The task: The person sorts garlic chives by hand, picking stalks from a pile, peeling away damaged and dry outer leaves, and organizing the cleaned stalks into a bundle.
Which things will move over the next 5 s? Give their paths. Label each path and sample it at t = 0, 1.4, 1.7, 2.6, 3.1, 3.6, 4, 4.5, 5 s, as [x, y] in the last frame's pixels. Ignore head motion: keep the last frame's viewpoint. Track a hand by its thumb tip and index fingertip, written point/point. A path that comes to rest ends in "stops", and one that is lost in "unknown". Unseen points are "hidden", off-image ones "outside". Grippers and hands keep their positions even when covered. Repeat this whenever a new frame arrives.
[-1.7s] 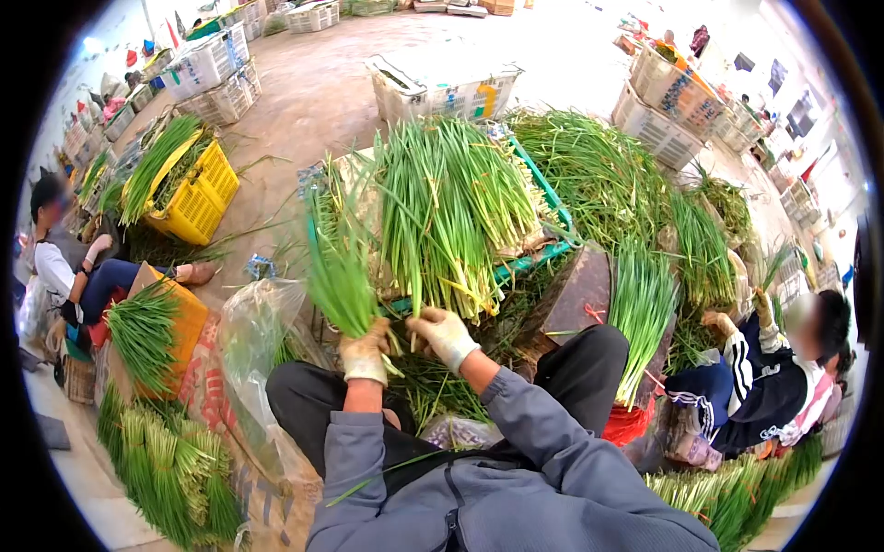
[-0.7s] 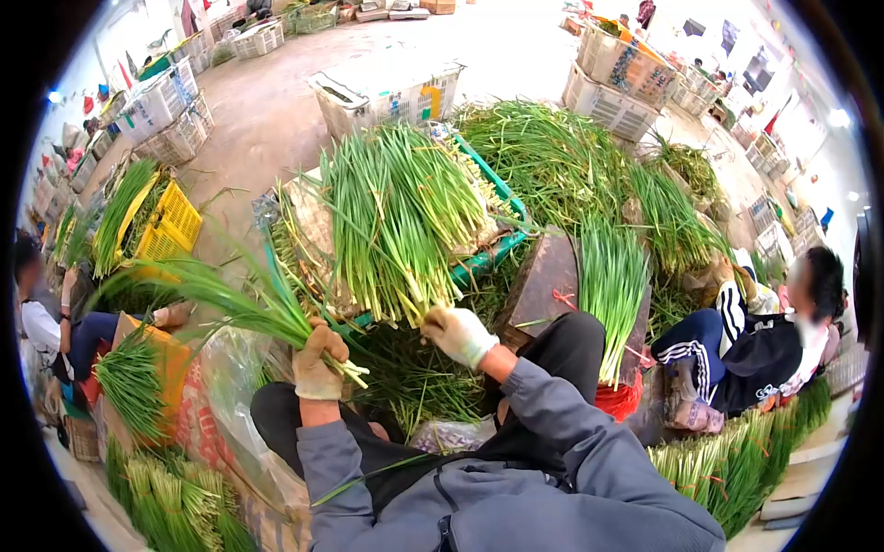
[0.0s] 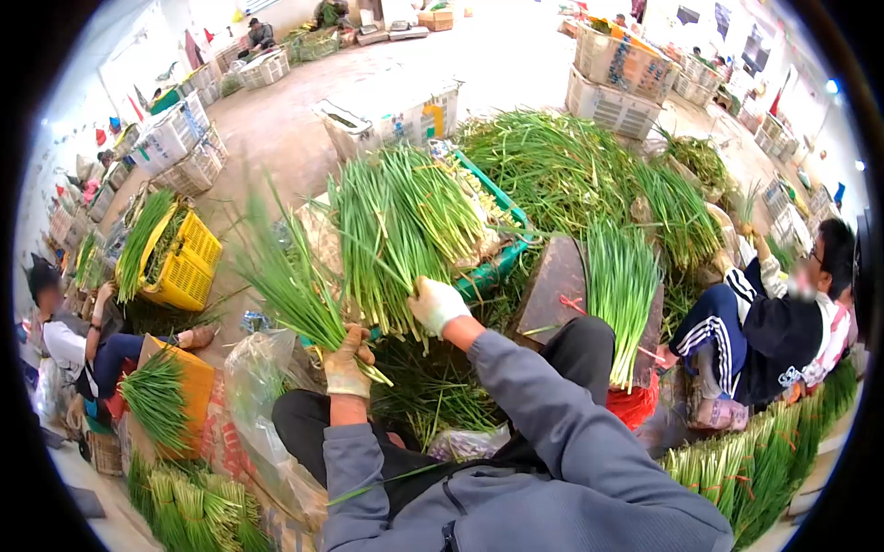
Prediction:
bundle of garlic chives: [301, 297] [379, 291] [368, 297] [338, 309] [311, 302] [235, 308] [253, 296] [327, 283] [342, 282]
garlic chive stalk: hidden hidden [436, 298] [477, 342] [389, 373] hidden hidden hidden hidden
left hand: [353, 328]/[350, 326] [405, 335]/[408, 331] [399, 340]/[403, 339] [370, 329]/[374, 331] [350, 349]/[352, 345] [278, 320]/[279, 317] [301, 315]/[297, 311] [355, 316]/[343, 317] [366, 336]/[363, 328]
right hand: [406, 303]/[418, 293] [410, 337]/[408, 334] [420, 341]/[421, 338] [449, 360]/[450, 362] [425, 408]/[424, 403] [401, 381]/[409, 374] [348, 311]/[356, 319] [372, 336]/[376, 347] [368, 347]/[375, 354]

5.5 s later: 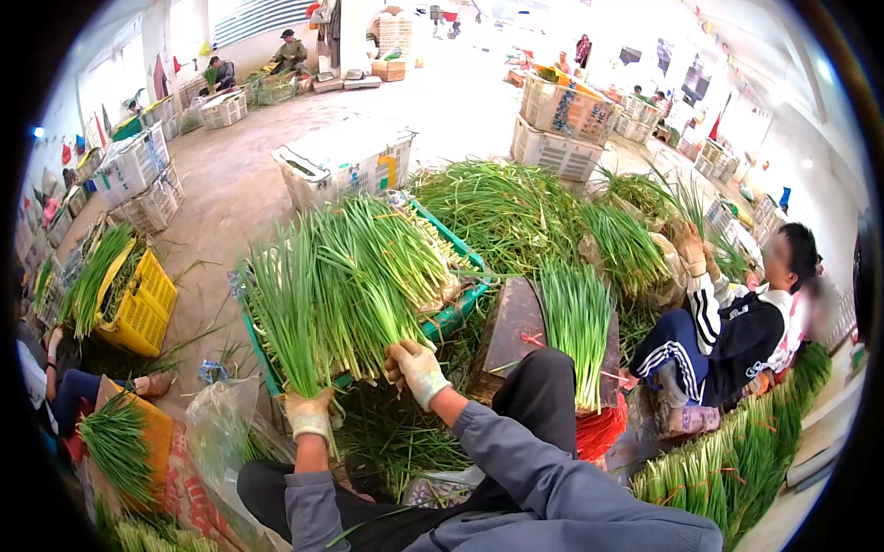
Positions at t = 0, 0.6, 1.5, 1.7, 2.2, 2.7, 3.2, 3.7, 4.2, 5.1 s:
bundle of garlic chives: [296, 338] [201, 360] [207, 353] [229, 344] [283, 343] [252, 341] [247, 332] [236, 351] [300, 343] [290, 347]
garlic chive stalk: hidden hidden [306, 305] [294, 326] [319, 346] [280, 342] [285, 318] hidden hidden hidden
left hand: [325, 387]/[313, 382] [241, 379]/[227, 363] [254, 375]/[252, 375] [281, 377]/[277, 378] [331, 384]/[325, 382] [296, 372]/[291, 366] [292, 383]/[286, 368] [278, 381]/[271, 364] [342, 387]/[331, 375] [331, 393]/[326, 386]
right hand: [393, 345]/[387, 352] [330, 422]/[339, 416] [309, 355]/[323, 357] [307, 375]/[313, 382] [340, 381]/[342, 387] [415, 461]/[418, 451] [320, 348]/[316, 333] [340, 352]/[350, 350] [348, 391]/[353, 397] [328, 348]/[334, 354]

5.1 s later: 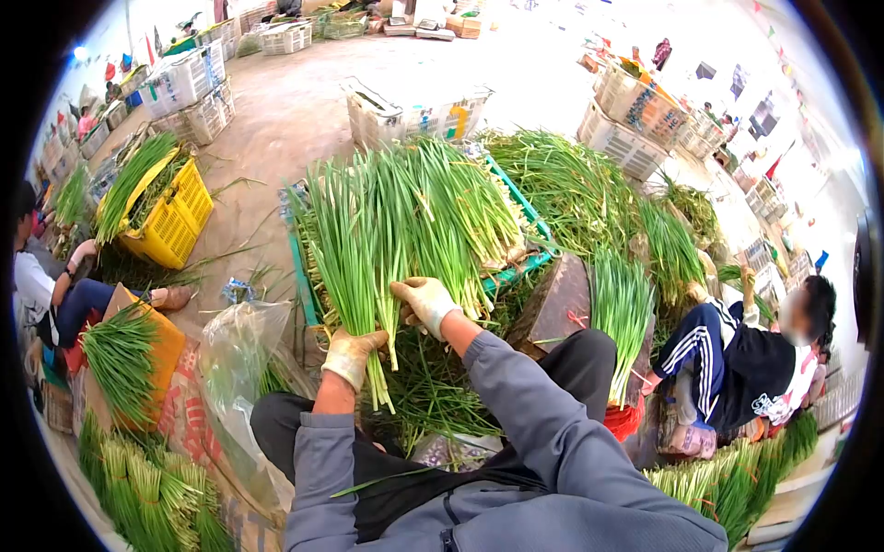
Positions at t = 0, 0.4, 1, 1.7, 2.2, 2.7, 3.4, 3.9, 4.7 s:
bundle of garlic chives: [349, 276] [312, 274] [356, 274] [285, 272] [356, 276] [277, 276] [367, 273] [354, 272] [367, 275]
left hand: [386, 333]/[379, 324] [363, 320]/[355, 323] [390, 321]/[383, 307] [335, 313]/[331, 300] [385, 324]/[371, 311] [337, 311]/[326, 287] [394, 318]/[384, 308] stops
right hand: [392, 285]/[394, 292] [459, 282]/[452, 286] [435, 362]/[425, 372] [391, 296]/[403, 295] [402, 342]/[403, 349] [402, 318]/[419, 315] [392, 365]/[407, 358] [405, 330]/[404, 334] [397, 337]/[400, 345]

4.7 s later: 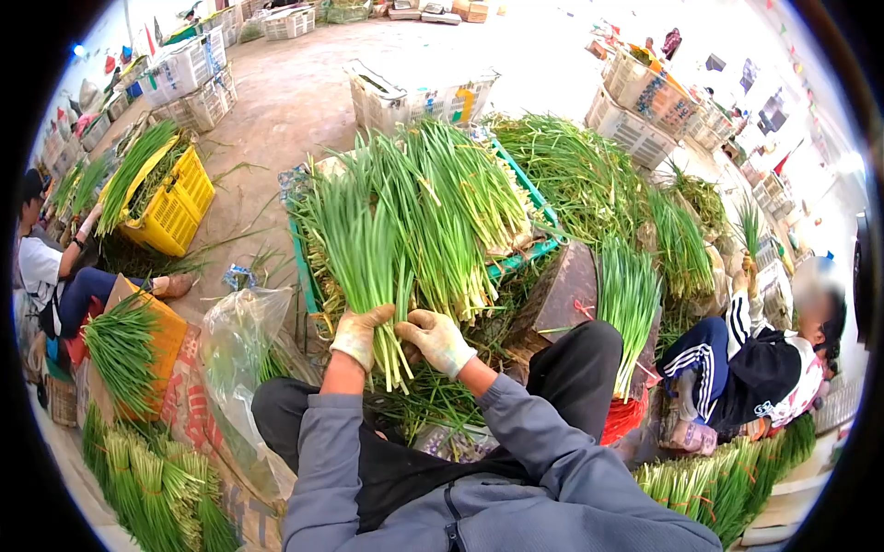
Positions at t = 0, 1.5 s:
bundle of garlic chives: [367, 262] [334, 322]
left hand: [389, 307]/[381, 298] [373, 320]/[376, 322]
right hand: [398, 327]/[401, 334] [544, 342]/[536, 336]

